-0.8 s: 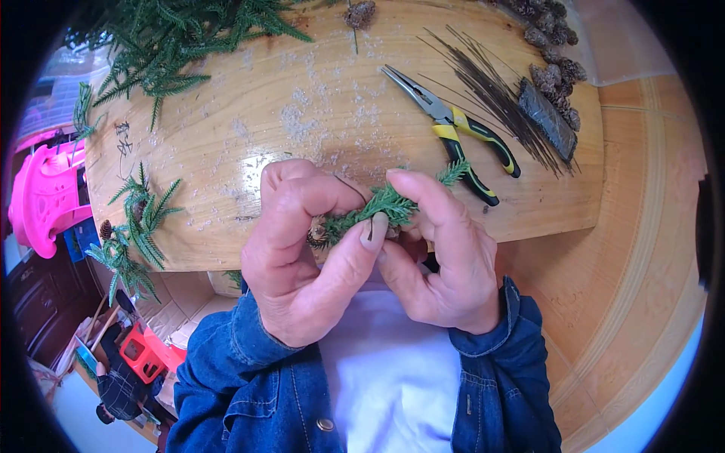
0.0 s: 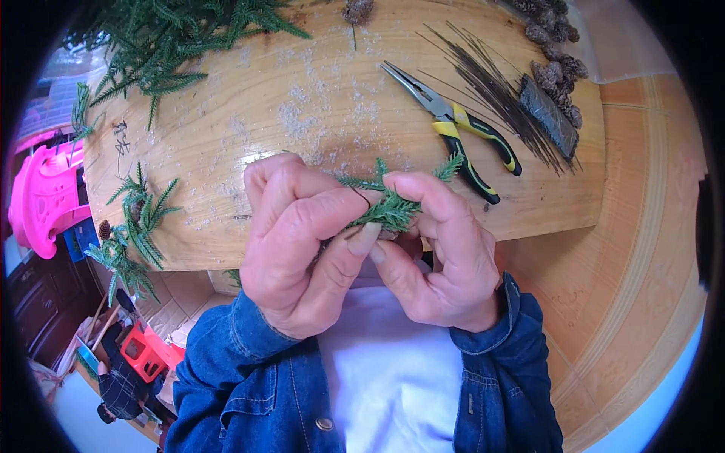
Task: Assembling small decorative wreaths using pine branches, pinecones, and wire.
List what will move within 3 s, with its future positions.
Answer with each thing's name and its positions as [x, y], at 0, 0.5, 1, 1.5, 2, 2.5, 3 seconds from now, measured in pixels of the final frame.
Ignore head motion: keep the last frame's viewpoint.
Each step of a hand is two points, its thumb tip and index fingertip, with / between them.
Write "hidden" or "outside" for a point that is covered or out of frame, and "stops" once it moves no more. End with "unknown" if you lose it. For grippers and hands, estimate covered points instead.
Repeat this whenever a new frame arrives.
small green pine wreath: [385, 208] [389, 207] [375, 233] [366, 266] [359, 247] [357, 249] [354, 239]
thin brown wire: [365, 202] [375, 203] [379, 208] [379, 234] [375, 232] [373, 245] hidden
left hand: [367, 233]/[373, 200] [369, 228]/[376, 203] [365, 230]/[368, 211] [375, 274]/[369, 252] [368, 273]/[360, 242] [356, 260]/[363, 241] [357, 248]/[361, 228]
right hand: [369, 241]/[401, 163] [378, 244]/[403, 171] [390, 215]/[388, 176] [401, 279]/[407, 264] [400, 240]/[407, 229] [398, 253]/[399, 231] [389, 235]/[411, 228]

